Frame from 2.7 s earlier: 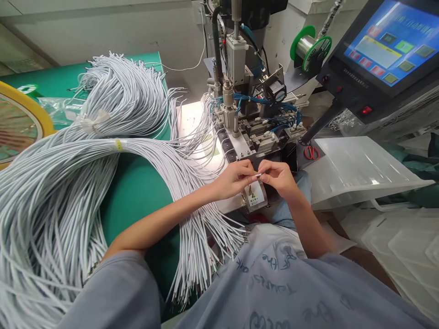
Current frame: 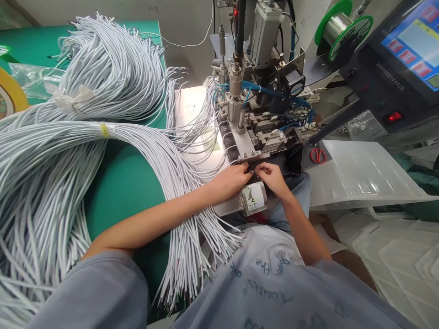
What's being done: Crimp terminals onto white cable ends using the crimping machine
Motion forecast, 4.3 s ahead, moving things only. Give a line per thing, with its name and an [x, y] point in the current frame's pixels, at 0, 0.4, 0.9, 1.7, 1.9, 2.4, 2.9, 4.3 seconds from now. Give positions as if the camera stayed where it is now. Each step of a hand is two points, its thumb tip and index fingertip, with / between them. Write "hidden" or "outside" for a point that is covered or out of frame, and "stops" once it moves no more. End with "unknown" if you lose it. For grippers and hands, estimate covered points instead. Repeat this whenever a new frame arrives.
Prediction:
white cable: [251, 173] [251, 173] [250, 172] [249, 173] [240, 165] [239, 163] [234, 162] [234, 162]
white cable: hidden hidden hidden hidden hidden [216, 205] [225, 216] [262, 180]
left hand: [244, 179]/[247, 178] [244, 179]/[247, 178] [243, 178]/[246, 179] [233, 178]/[235, 182] [230, 172]/[232, 174] [231, 168]/[232, 172] [246, 180]/[241, 185] [259, 182]/[263, 185]
right hand: [255, 171]/[256, 172] [256, 170]/[255, 170] [253, 170]/[257, 174] [263, 175]/[255, 173] [251, 200]/[244, 198] [216, 209]/[218, 208] [232, 230]/[227, 225] [267, 178]/[263, 182]

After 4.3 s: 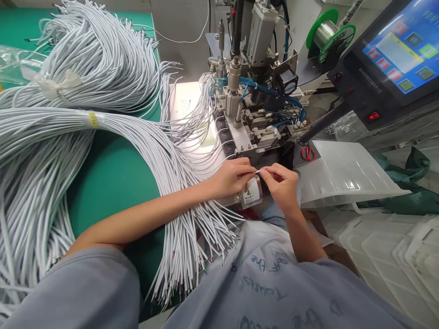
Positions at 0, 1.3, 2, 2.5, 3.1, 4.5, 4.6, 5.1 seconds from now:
white cable: [257, 172] [257, 171] [254, 167] [247, 166] [249, 165] [243, 167] [244, 167] [233, 160]
left hand: [255, 174]/[259, 177] [254, 173]/[258, 177] [253, 172]/[255, 175] [238, 171]/[240, 175] [237, 173]/[245, 171] [230, 175]/[229, 180] [230, 176]/[230, 179] [223, 170]/[227, 170]
right hand: [262, 170]/[259, 174] [261, 167]/[259, 175] [258, 165]/[255, 171] [252, 165]/[252, 167] [251, 166]/[252, 168] [255, 162]/[249, 165] [253, 166]/[245, 167] [242, 196]/[239, 198]

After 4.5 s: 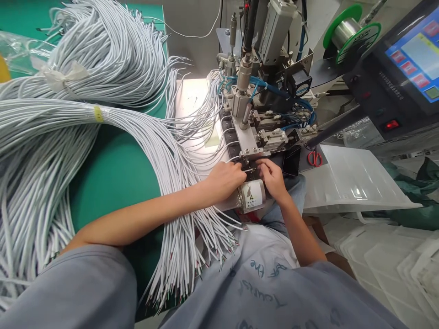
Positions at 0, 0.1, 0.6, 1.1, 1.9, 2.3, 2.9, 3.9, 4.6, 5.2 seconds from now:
white cable: [248, 170] [248, 170] [237, 162] [233, 156] stops
white cable: hidden hidden hidden [216, 214] [217, 216] [218, 216] [246, 210] [265, 183] [261, 184] [257, 179]
bunch of white cable ends: [202, 114] [202, 114] [202, 114] [202, 114] [199, 89] [165, 65] [181, 97] [180, 107] stops
left hand: [233, 177]/[232, 182] [233, 178]/[233, 181] [227, 171]/[230, 172] [205, 125]/[192, 108] [209, 91]/[199, 83] [193, 89]/[187, 77] [191, 108]/[194, 107] [259, 180]/[259, 183] [259, 185]/[259, 187] [251, 182]/[247, 185]
right hand: [260, 165]/[253, 168] [258, 169]/[249, 169] [245, 200]/[241, 202] [226, 215]/[219, 209] [228, 214]/[219, 210] [227, 213]/[218, 210] [243, 207]/[237, 211] [264, 180]/[260, 180] [263, 178]/[257, 179] [260, 174]/[256, 182]

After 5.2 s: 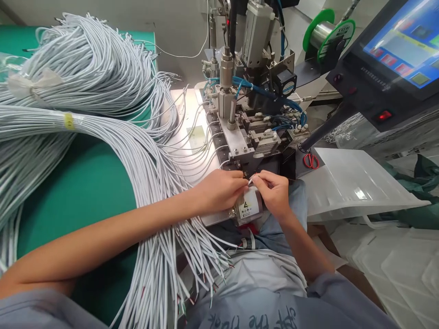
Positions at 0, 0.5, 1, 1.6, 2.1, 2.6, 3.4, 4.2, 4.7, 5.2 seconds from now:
white cable: [250, 182] [245, 173] [245, 172] [239, 173] [229, 167] [227, 164] [221, 160] stops
white cable: hidden hidden hidden hidden [197, 210] [206, 232] [252, 180] [250, 178] [250, 175] [245, 173]
left hand: [245, 187]/[241, 192] [236, 179]/[234, 184] [231, 182]/[241, 177] [220, 182]/[221, 188] [218, 173]/[221, 178] [236, 178]/[231, 185] [248, 181]/[253, 186] [244, 181]/[243, 187] [239, 182]/[241, 185] [231, 180]/[236, 182]
right hand: [254, 178]/[251, 188] [249, 171]/[250, 178] [248, 170]/[250, 178] [255, 170]/[256, 178] [206, 218]/[199, 215] [221, 243]/[214, 236] [255, 181]/[254, 181] [253, 179]/[250, 187] [254, 173]/[250, 181] [248, 170]/[249, 176]

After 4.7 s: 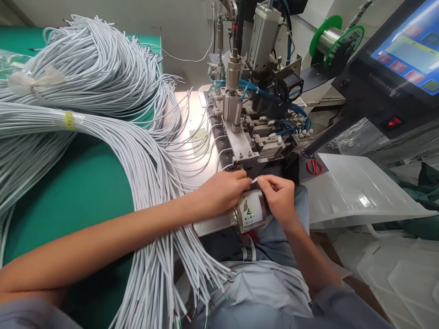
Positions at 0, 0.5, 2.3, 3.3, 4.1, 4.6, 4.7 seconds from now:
white cable: [254, 180] [249, 178] [234, 167] [228, 165] stops
white cable: hidden hidden [184, 225] [255, 186] [255, 179] stops
left hand: [243, 187]/[244, 190] [234, 184]/[239, 186] [216, 176]/[225, 177] [256, 186]/[259, 184] [250, 183]/[254, 189] [251, 184]/[251, 192] [252, 185]/[251, 192]
right hand: [259, 178]/[254, 186] [252, 175]/[253, 181] [194, 226]/[185, 219] [259, 186]/[263, 185] [259, 178]/[255, 182] [258, 177]/[251, 183] [258, 178]/[251, 181]

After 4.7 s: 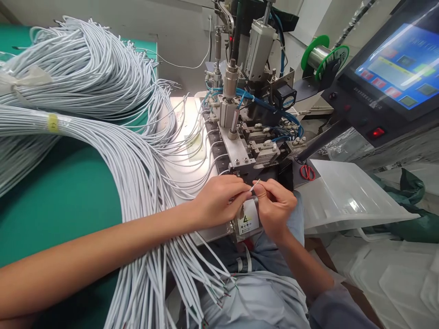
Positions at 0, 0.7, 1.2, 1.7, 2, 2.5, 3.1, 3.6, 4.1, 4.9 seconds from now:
white cable: [253, 186] [251, 191] [245, 184] [245, 182] [245, 182] [239, 184] [223, 158] stops
white cable: hidden hidden hidden hidden hidden hidden [227, 240] [257, 189] [254, 187] [250, 189]
left hand: [249, 192]/[248, 199] [251, 192]/[245, 197] [231, 194]/[234, 192] [230, 194]/[242, 189] [232, 193]/[240, 188] [218, 193]/[220, 198] [250, 200]/[238, 203] [251, 194]/[255, 195] [248, 188]/[254, 192] [247, 191]/[245, 195]
right hand: [255, 185]/[248, 188] [256, 182]/[251, 194] [252, 180]/[252, 188] [247, 181]/[249, 188] [247, 180]/[250, 189] [255, 180]/[257, 190] [235, 245]/[230, 238] [259, 188]/[258, 189] [258, 187]/[253, 185] [255, 187]/[253, 196]

